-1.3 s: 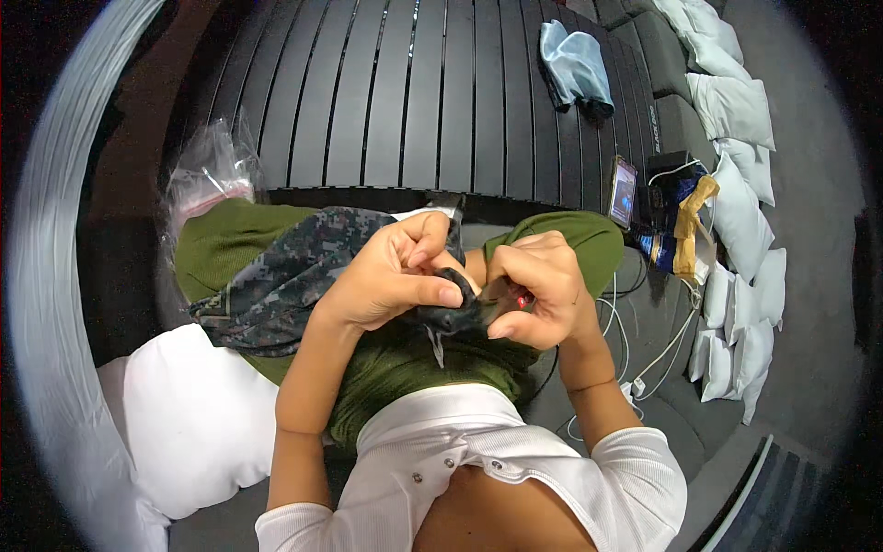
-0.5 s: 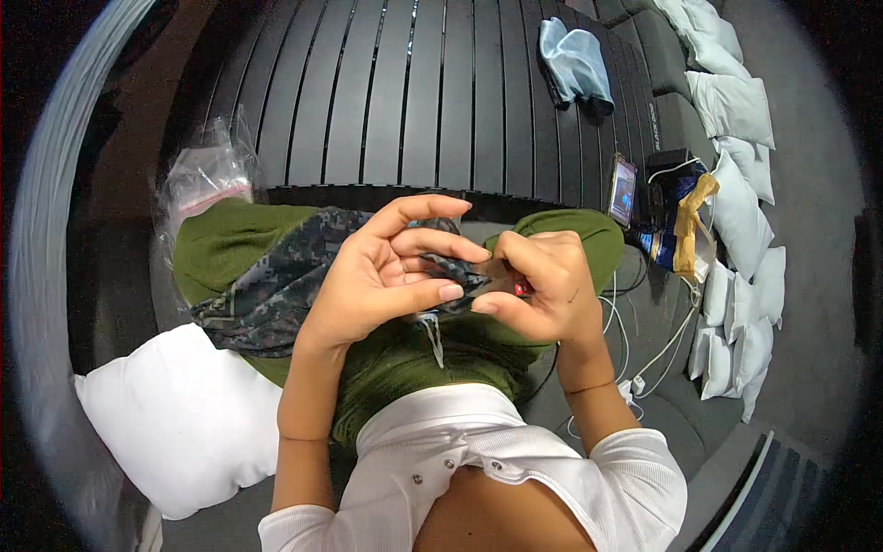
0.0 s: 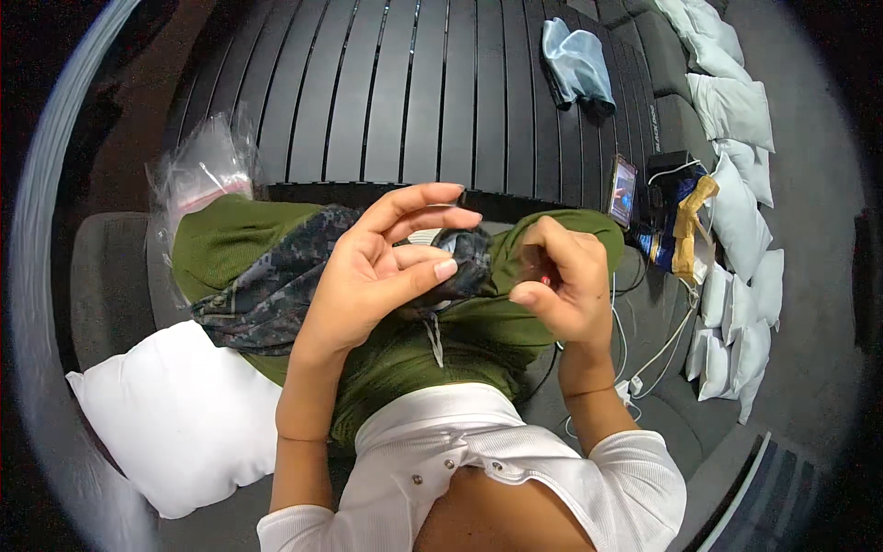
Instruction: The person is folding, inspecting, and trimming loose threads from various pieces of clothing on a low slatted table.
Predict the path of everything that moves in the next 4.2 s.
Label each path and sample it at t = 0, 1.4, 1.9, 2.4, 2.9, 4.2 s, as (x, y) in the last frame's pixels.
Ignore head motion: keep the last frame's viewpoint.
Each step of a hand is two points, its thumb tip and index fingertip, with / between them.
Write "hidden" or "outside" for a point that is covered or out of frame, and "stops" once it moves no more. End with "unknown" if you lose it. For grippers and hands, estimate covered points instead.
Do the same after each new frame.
red thread snips: (538, 273) (511, 267) (551, 261) (511, 268) (513, 281) (499, 280)
left hand: (451, 274)/(443, 185) (454, 267)/(439, 171) (460, 266)/(434, 166) (457, 273)/(426, 160) (452, 275)/(418, 144) (449, 270)/(448, 154)
right hand: (495, 300)/(534, 263) (489, 276)/(508, 251) (514, 263)/(537, 238) (490, 278)/(512, 249) (495, 298)/(513, 262) (490, 301)/(513, 265)

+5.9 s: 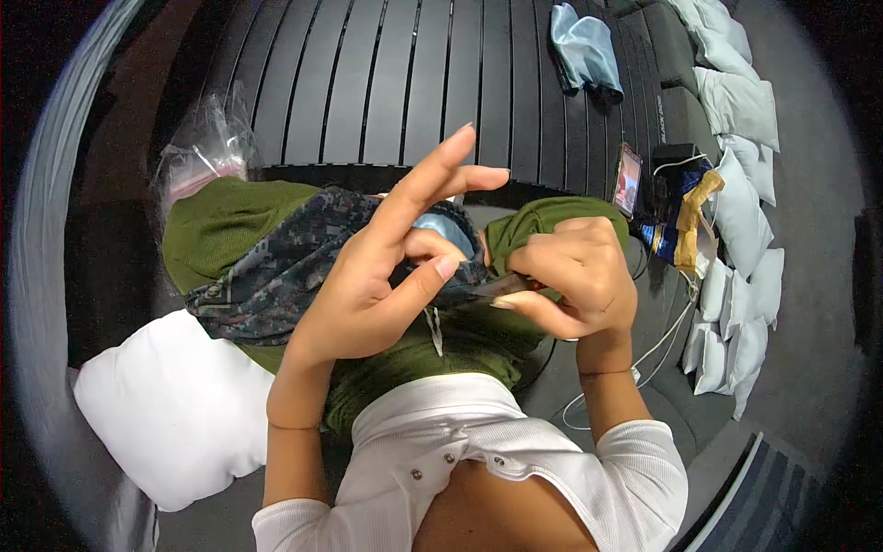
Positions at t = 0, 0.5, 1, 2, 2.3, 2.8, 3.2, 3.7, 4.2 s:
camouflage cloth with red emblem: (295, 268) (295, 269) (295, 268) (305, 266) (309, 262) stops
red thread snips: (516, 284) (510, 285) (554, 272) (529, 266) (549, 238) (503, 271) (505, 266) (506, 256) (515, 254)
left hand: (453, 266)/(453, 137) (452, 265)/(447, 136) (447, 260)/(443, 134) (447, 242)/(450, 249) (437, 237)/(456, 241) (447, 238)/(470, 239) (455, 245)/(467, 241) (451, 240)/(461, 242) (438, 236)/(451, 236)
right hand: (501, 314)/(526, 268) (502, 302)/(522, 264) (525, 287)/(547, 246) (475, 257)/(515, 256) (512, 243)/(527, 219) (475, 274)/(492, 252) (477, 267)/(494, 251) (480, 261)/(497, 249) (495, 254)/(504, 242)

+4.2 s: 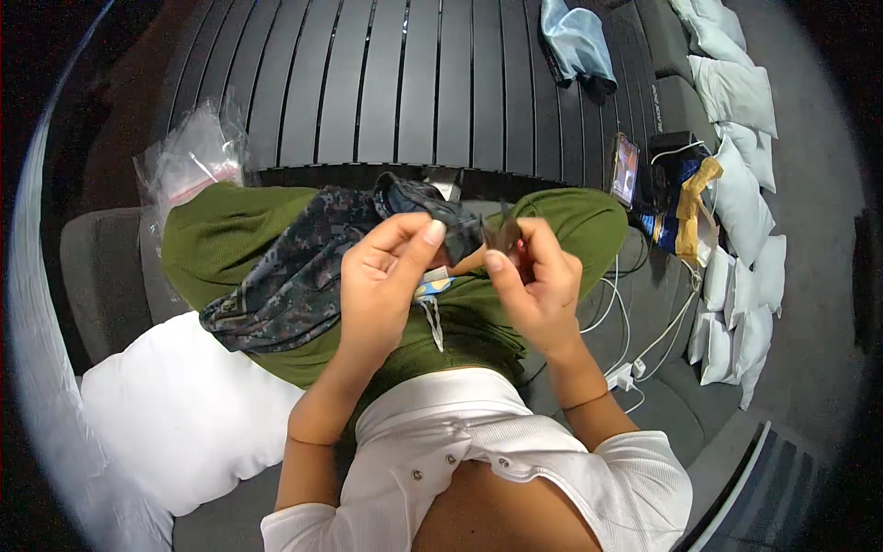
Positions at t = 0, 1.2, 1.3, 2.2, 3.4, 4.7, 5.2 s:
camouflage cloth with red emblem: (309, 259) (384, 102) (383, 30) (393, 116) (404, 119) (402, 116) (409, 114)
red thread snips: (509, 243) (576, 147) stops
right hand: (490, 244)/(499, 233) (500, 113)/(445, 120) (477, 134)/(415, 134) (522, 139)/(543, 111) (541, 150)/(558, 132) (532, 122)/(538, 139) (568, 117)/(571, 111)

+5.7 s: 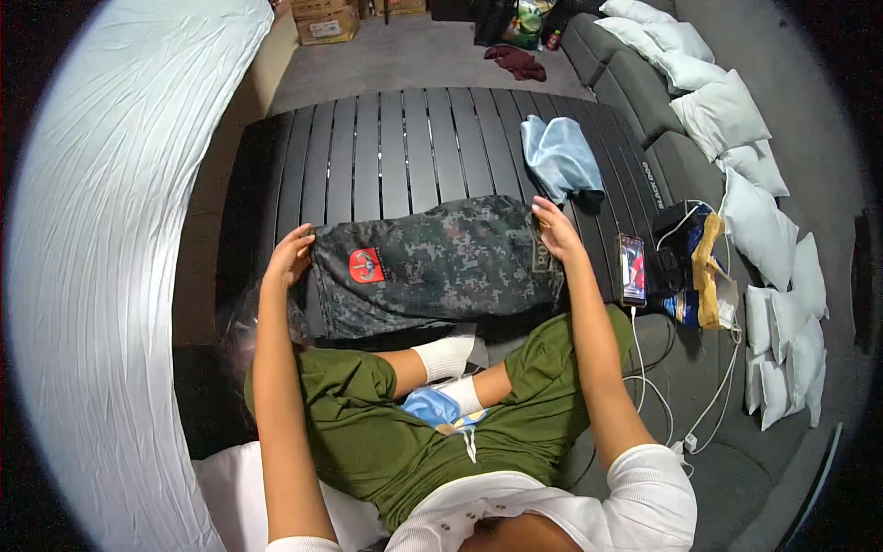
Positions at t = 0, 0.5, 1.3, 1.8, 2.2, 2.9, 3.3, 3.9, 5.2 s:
camouflage cloth with red emblem: (435, 268) (435, 267) (435, 232) (430, 225) (432, 251) (422, 252) (429, 255) (430, 260) (361, 308)
left hand: (311, 234)/(311, 223) (318, 237)/(318, 224) (251, 213)/(253, 198) (204, 213)/(199, 197) (276, 203)/(276, 192) (365, 265)/(322, 247) (361, 260)/(323, 250) unknown
right hand: (536, 208)/(534, 199) (538, 214)/(536, 203) (609, 181)/(610, 171) (638, 161)/(639, 147) (572, 186)/(570, 170) (528, 273)/(541, 260) (544, 274)/(549, 259) (552, 253)/(557, 231) (547, 267)/(554, 235)

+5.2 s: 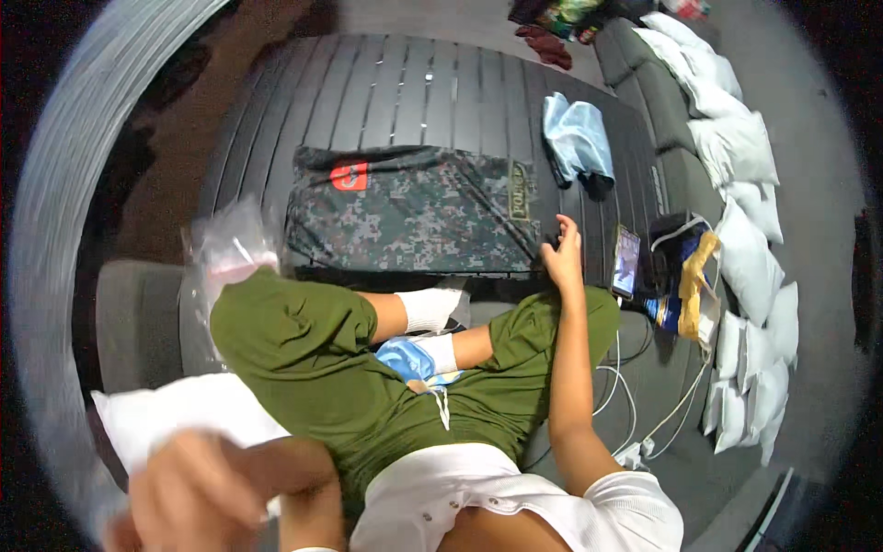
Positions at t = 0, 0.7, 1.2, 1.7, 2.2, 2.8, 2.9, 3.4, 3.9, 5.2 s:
camouflage cloth with red emblem: (414, 210) (409, 195) (436, 191) (436, 194) (456, 187) (483, 217) (484, 226) (489, 230) (477, 220) (476, 76)
right hand: (553, 245)/(566, 217) (534, 212)/(536, 201) (550, 178)/(557, 178) (535, 164)/(536, 174) (592, 161)/(588, 165) (646, 170)/(641, 169) (645, 173)/(639, 172) (655, 172)/(650, 176) (641, 185)/(643, 182) (619, 137)/(615, 129)

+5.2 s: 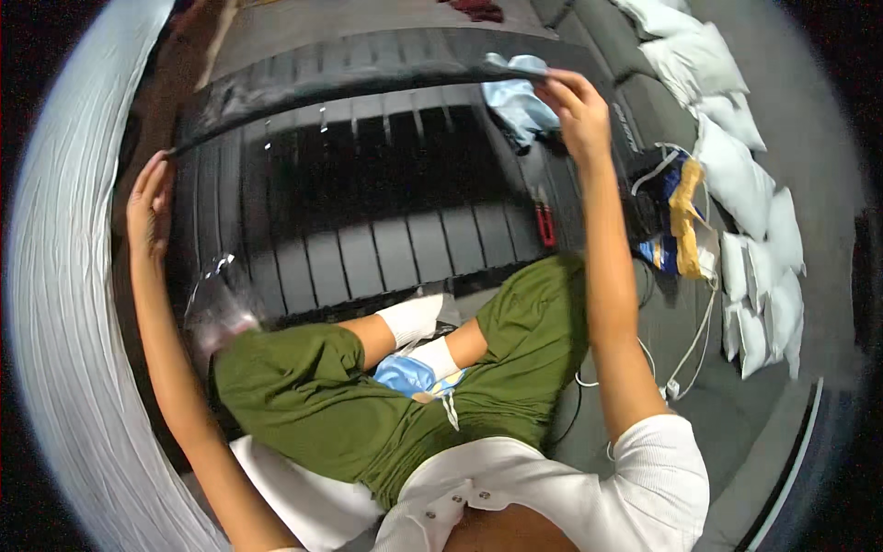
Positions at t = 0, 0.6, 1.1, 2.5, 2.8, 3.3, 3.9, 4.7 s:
camouflage cloth with red emblem: (352, 76) (369, 196) (367, 165) (361, 156) (362, 161) (388, 209) (388, 204) (446, 117)
left hand: (160, 168)/(162, 154) (253, 272)/(257, 267) (240, 174)/(242, 163) (244, 160)/(240, 152) (290, 179)/(273, 157) (322, 223)/(270, 200) (328, 201)/(312, 188) (376, 30)/(397, 35)
right hand: (554, 81)/(547, 73) (532, 201)/(527, 196) (496, 128)/(489, 128) (479, 109)/(480, 100) (436, 142)/(445, 114) (480, 182)/(495, 153) (493, 176)/(508, 170) (485, 185)/(402, 181)

